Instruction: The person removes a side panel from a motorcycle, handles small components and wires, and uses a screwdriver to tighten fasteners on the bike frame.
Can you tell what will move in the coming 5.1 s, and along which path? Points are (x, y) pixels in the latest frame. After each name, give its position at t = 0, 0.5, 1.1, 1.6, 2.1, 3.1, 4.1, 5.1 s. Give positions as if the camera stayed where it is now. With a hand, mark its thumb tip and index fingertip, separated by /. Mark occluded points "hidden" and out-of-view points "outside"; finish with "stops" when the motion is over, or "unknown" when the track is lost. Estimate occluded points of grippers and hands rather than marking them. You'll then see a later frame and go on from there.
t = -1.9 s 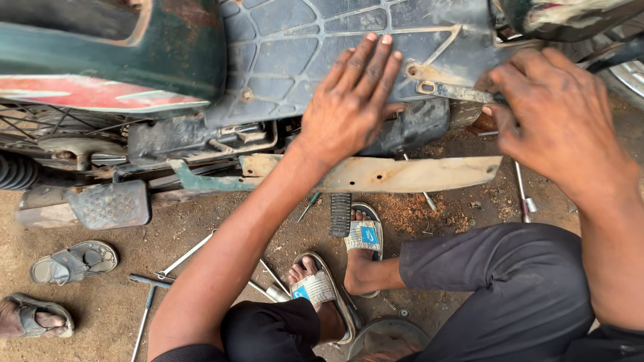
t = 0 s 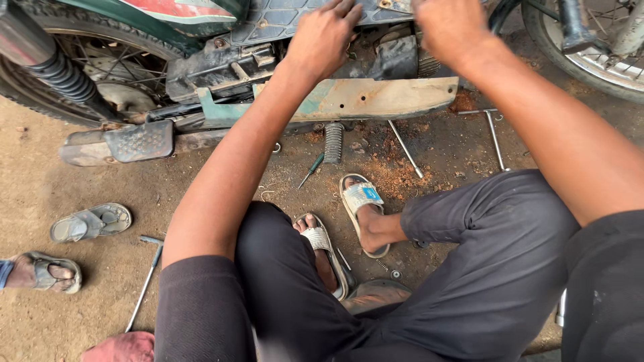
green rusty XL side panel: (337, 100) (337, 100) (332, 99) (332, 100) (340, 75) (342, 62) (345, 85) (353, 102)
grey web-patterned floorboard: (322, 12) (335, 37) outside stops
left hand: (350, 36)/(357, 6) (296, 93)/(294, 72) (224, 101)/(200, 94) (221, 107)/(196, 108) (200, 64)/(195, 84) (180, 37)/(188, 62) (181, 34)/(186, 60) (187, 65)/(177, 76)
right hand: (430, 24)/(427, 14) (431, 56)/(431, 37) (432, 71)/(445, 57) (441, 105)/(452, 85) (471, 44)/(479, 29) (486, 25)/(496, 12) unknown

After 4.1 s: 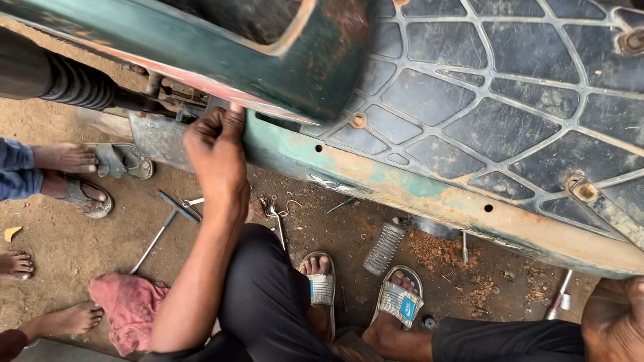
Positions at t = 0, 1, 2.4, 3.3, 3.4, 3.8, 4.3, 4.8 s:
green rusty XL side panel: (428, 198) (435, 206) (445, 218) (419, 239) (427, 240) (435, 221) (467, 207) (460, 192)
grey web-patterned floorboard: (493, 96) (493, 96) (519, 95) (506, 101) (510, 101) (520, 103) (532, 104) (529, 94)
left hand: (234, 99)/(231, 139) (237, 112)/(221, 118) (517, 244)/(568, 147) (496, 240)/(571, 145) (499, 242)/(573, 147) (517, 240)/(583, 145) (540, 220)/(592, 139) (477, 235)/(547, 123)

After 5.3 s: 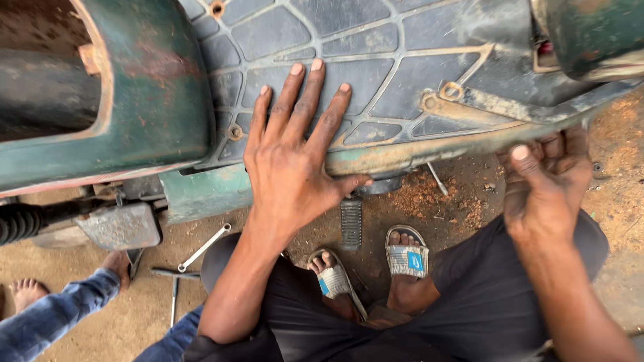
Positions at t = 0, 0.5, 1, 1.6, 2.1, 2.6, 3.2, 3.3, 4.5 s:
green rusty XL side panel: (377, 160) (367, 154) (339, 163) (330, 166) (329, 167) (325, 174) (326, 165) (323, 167) (325, 152)
grey web-patterned floorboard: (347, 55) (358, 79) (348, 67) (348, 67) (350, 62) (353, 61) (351, 78) (347, 75) (321, 88)
left hand: (363, 187)/(347, 90) (357, 181)/(327, 121) (225, 193)/(147, 181) (226, 198)/(137, 169) (224, 191)/(137, 165) (239, 200)/(150, 168) (227, 194)/(155, 166) (226, 195)/(150, 167) (212, 186)/(118, 166)
right hand: (516, 146)/(543, 119) (472, 154)/(492, 129) (478, 160)/(485, 136) (400, 201)/(410, 172) (260, 159)/(222, 112) (270, 154)/(245, 150) (258, 161)/(272, 159) (261, 157)/(271, 155) (285, 162)/(288, 152)

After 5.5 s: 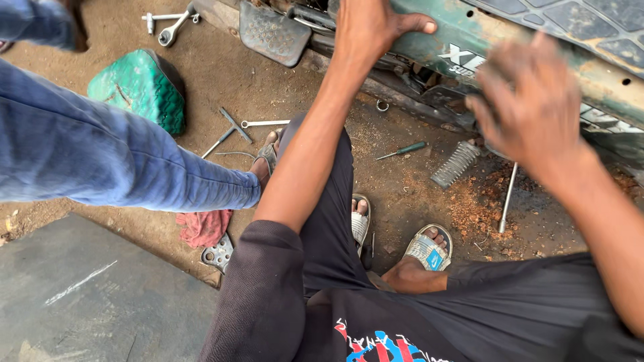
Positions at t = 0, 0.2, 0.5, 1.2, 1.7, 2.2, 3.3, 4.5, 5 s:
green rusty XL side panel: (574, 85) (568, 88) (558, 92) (536, 102) (516, 101) (512, 101) (508, 128) (499, 152) (475, 157)
right hand: (474, 108)/(487, 79) (461, 146)/(468, 127) (548, 125)/(498, 125) (559, 131)/(531, 134) (553, 131)/(527, 133) (548, 127)/(515, 129) (604, 177)/(560, 170) (569, 201)/(541, 205) (567, 202)/(546, 195)

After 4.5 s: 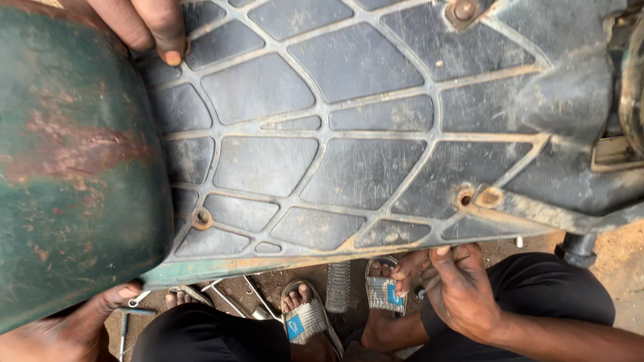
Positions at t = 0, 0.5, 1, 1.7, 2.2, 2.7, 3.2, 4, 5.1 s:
green rusty XL side panel: (342, 256) (327, 270) (219, 283) (359, 241) (243, 284) (321, 244) (240, 286) (268, 268) (271, 260)
grey web-patterned floorboard: (352, 126) (352, 126) (352, 126) (352, 126) (352, 126) (310, 108) (328, 121) (241, 228) (273, 212)
left hand: (137, 283)/(106, 265) (147, 277)/(126, 269) (173, 266)/(157, 261) (175, 288)/(161, 285) (158, 314)/(96, 290) (202, 296)/(175, 282) (156, 297)/(110, 281) (143, 300)/(61, 300) (147, 284)/(49, 268)
right hand: (442, 248)/(420, 268) (440, 253)/(418, 256) (411, 277)/(393, 265) (423, 248)/(403, 245) (383, 287)/(374, 256) (356, 248)/(326, 222) (381, 246)/(363, 228) (279, 312)/(271, 332) (243, 304)/(238, 317)

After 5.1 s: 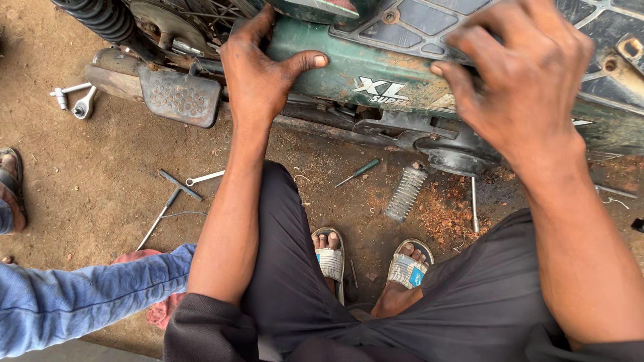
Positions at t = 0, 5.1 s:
green rusty XL side panel: (438, 88) (479, 109)
left hand: (328, 67)/(281, 10) (545, 232)/(570, 208)

